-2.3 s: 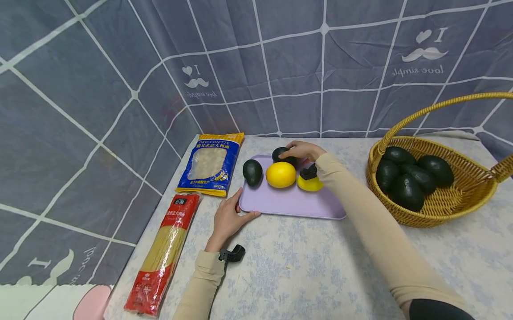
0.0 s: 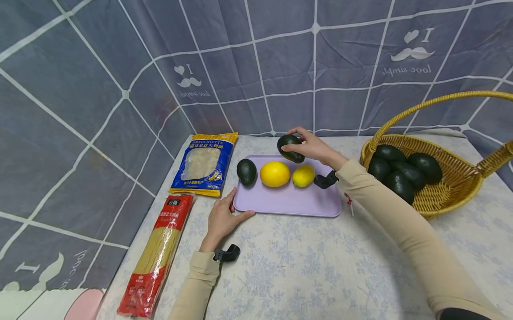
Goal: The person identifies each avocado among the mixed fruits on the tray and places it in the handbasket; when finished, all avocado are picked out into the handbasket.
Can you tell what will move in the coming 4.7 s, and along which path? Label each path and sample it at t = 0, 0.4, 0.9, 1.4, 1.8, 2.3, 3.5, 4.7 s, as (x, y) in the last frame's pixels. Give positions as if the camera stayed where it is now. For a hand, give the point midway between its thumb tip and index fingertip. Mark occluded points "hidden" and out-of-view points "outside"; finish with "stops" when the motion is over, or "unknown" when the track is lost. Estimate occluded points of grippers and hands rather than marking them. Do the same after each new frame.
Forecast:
dark green avocado: (291, 148) (288, 155) (294, 160) (314, 161) (338, 166) (379, 170) (432, 177) (431, 188)
right hand: (282, 142) (281, 149) (288, 154) (308, 155) (333, 160) (376, 166) (430, 167) (430, 178)

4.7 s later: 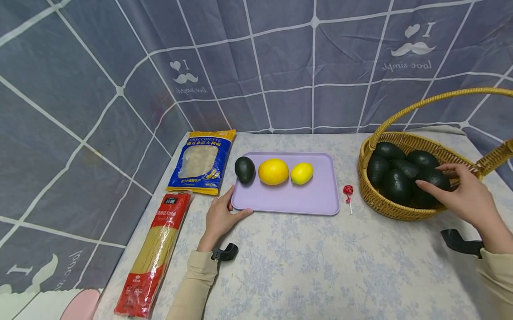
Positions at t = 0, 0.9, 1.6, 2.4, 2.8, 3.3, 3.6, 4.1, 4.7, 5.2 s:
right hand: (431, 177) (428, 176) (426, 177) (424, 179) (423, 179) (421, 179) (423, 182) (424, 186) (423, 186) (416, 181)

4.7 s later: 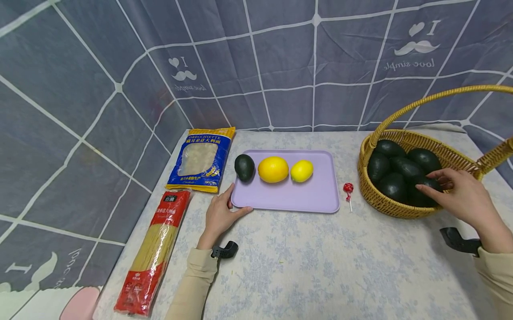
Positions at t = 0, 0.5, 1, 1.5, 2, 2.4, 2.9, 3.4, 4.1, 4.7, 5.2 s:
right hand: (423, 185) (417, 181) (411, 178) (390, 179) (358, 180) (327, 178) (285, 173) (255, 169) (235, 160) (234, 164) (233, 167)

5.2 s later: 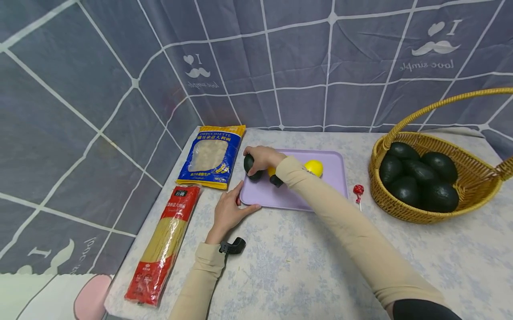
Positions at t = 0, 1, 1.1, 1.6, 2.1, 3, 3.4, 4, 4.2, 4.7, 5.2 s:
dark green avocado: (253, 166) (252, 167) (251, 166) (250, 160) (252, 151) (264, 149) (285, 151) (325, 167) (344, 171) (398, 172) (453, 166)
right hand: (243, 164) (242, 167) (241, 166) (241, 158) (244, 147) (259, 143) (282, 146) (322, 166) (343, 171) (398, 170) (449, 163)

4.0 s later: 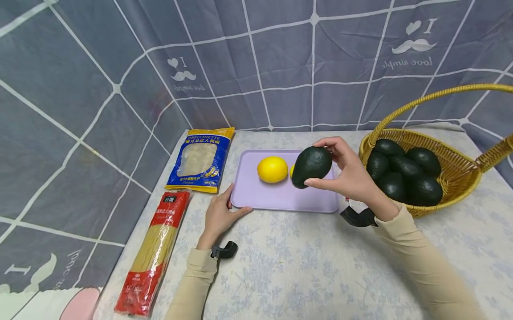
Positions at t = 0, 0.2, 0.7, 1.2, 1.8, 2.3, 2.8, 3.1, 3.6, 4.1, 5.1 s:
dark green avocado: (312, 166) (330, 170) (383, 169) (435, 161) (448, 159) (446, 161) (442, 164) (440, 166) (444, 173) stops
right hand: (309, 166) (330, 170) (382, 167) (431, 158) (440, 159) (434, 159) (430, 160) (424, 161) (427, 167) stops

